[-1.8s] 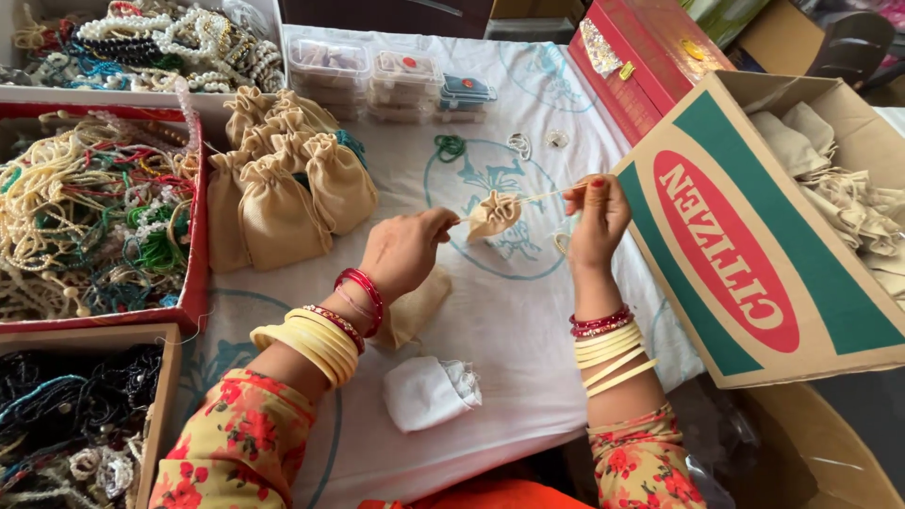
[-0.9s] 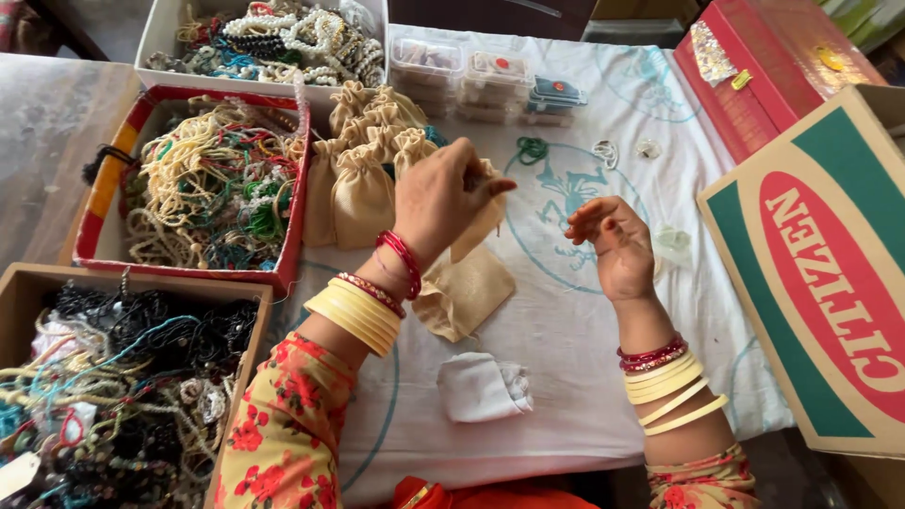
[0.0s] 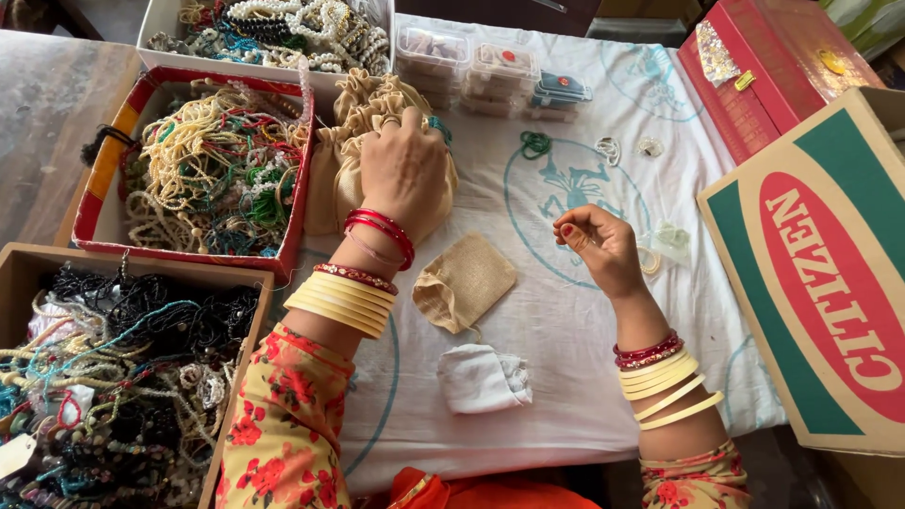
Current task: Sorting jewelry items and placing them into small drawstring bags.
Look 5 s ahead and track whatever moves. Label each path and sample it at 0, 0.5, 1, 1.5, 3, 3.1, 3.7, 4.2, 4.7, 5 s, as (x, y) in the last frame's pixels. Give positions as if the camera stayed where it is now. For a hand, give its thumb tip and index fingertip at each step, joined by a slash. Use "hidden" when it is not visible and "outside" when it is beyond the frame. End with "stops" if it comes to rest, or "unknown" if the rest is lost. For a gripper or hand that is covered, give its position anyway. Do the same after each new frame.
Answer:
beige drawstring pouch: (465, 283) (465, 283) (465, 283) (465, 283) (515, 217) (512, 218) (506, 218) (509, 211) (531, 232) (541, 239)
pale green jewelry in clear packet: (673, 240) (673, 240) (673, 240) (702, 215) (588, 244) (581, 251) (570, 243) (558, 237) hidden hidden
left hand: (442, 163)/(426, 161) (550, 217)/(528, 201) (521, 266)/(502, 254) (457, 315)/(496, 272) (529, 254)/(526, 245) (532, 254)/(525, 246) (527, 248)/(518, 243) (543, 254)/(534, 247) (529, 224)/(532, 228) (538, 220)/(535, 224)
right hand: (562, 228)/(558, 227) (626, 204)/(619, 208) (688, 252)/(711, 247) (685, 229)/(710, 214) (602, 236)/(608, 226) (585, 246)/(600, 222) (587, 260)/(578, 236) (557, 243)/(569, 225) (557, 248)/(548, 220) (558, 246)/(559, 237)

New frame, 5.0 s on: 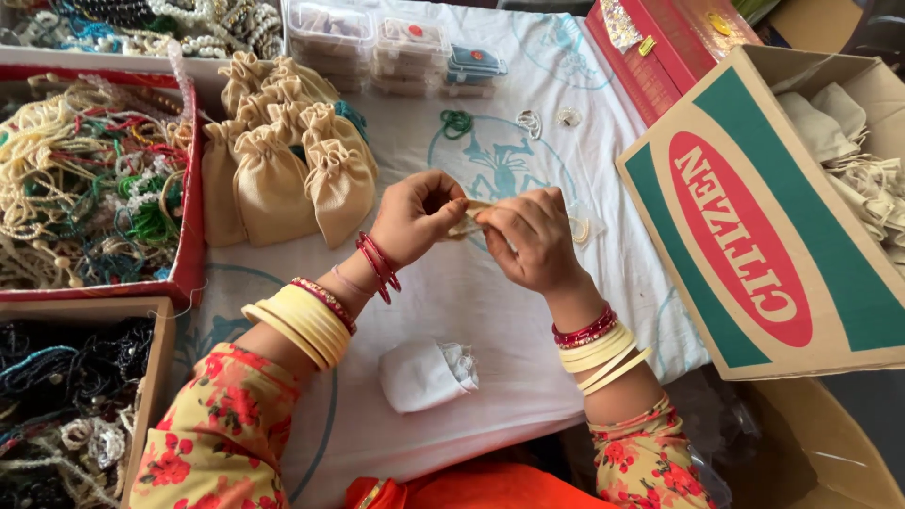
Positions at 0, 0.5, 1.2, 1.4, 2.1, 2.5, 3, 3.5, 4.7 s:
beige drawstring pouch: (468, 219) (467, 244) (462, 241) (463, 244) (459, 232) (470, 239) (477, 244) (499, 257) (327, 233)
left hand: (462, 200)/(460, 204) (480, 204)/(484, 216) (480, 206)/(480, 190) (482, 213)/(485, 191) (459, 181)/(466, 184) (466, 173)/(461, 179) (460, 219)/(467, 200) (485, 229)/(503, 195) (354, 166)/(350, 128)
right hand: (485, 225)/(485, 216) (476, 244)/(486, 246) (473, 221)/(487, 208) (474, 221)/(480, 214) (493, 229)/(488, 216) (532, 200)/(522, 195) (549, 207)/(532, 207) (591, 202)/(585, 212) (567, 174)/(530, 164)

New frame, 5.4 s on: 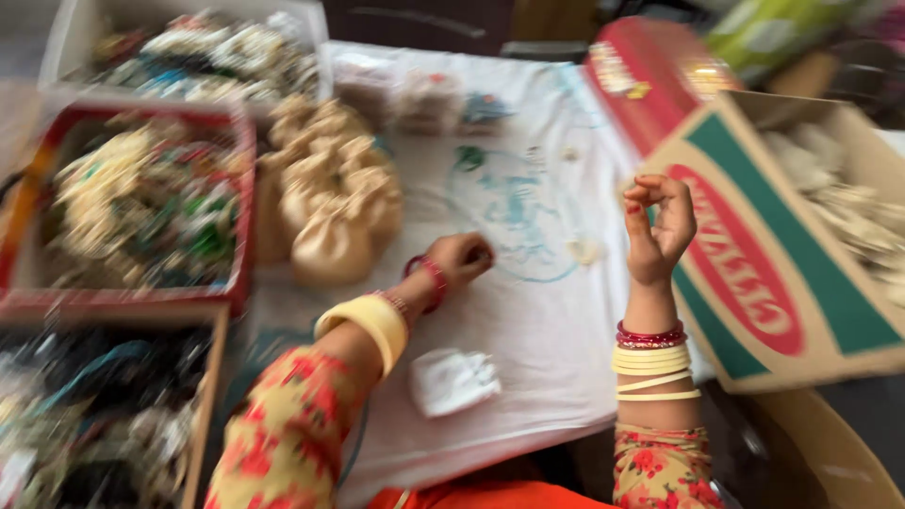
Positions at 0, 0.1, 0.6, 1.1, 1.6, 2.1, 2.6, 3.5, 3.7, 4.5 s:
beige drawstring pouch: hidden hidden hidden hidden hidden (849, 140) (451, 241) (477, 287) (456, 272) (463, 262)
cream bead loop in clear packet: (585, 252) (585, 252) (585, 252) (585, 252) (585, 252) (585, 252) (585, 252) (585, 252) (585, 252) (569, 268)
left hand: (488, 264)/(488, 256) (487, 271)/(487, 263) (499, 281)/(499, 274) (496, 285)/(497, 279) (501, 227)/(565, 213) (513, 275)/(512, 274) (377, 217)/(428, 210) (474, 263)/(465, 243) (473, 256)/(463, 233) (490, 295)/(457, 216)
right hand: (630, 197)/(642, 181) (702, 180)/(710, 170) (808, 217)/(801, 234) (799, 220)/(808, 238) (778, 215)/(772, 218) (858, 174)/(856, 160) (502, 224)/(503, 201) (480, 272)/(475, 241) (476, 265)/(480, 242) (556, 260)/(570, 240)

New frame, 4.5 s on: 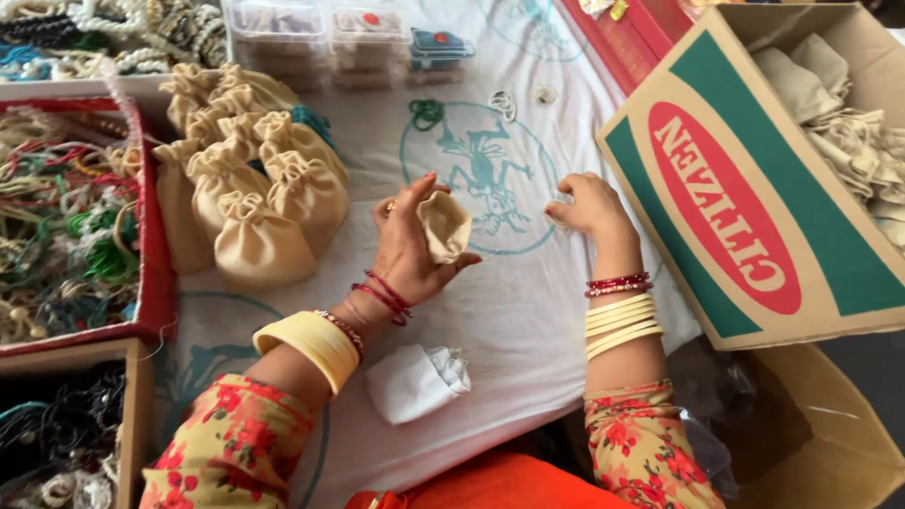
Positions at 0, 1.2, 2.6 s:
beige drawstring pouch: (443, 229) (436, 260) (530, 219)
left hand: (476, 263)/(432, 177) (471, 272)/(449, 164) (470, 204)/(455, 201)
right hand: (546, 210)/(562, 186) (441, 258)/(446, 232) (622, 154)/(594, 168)

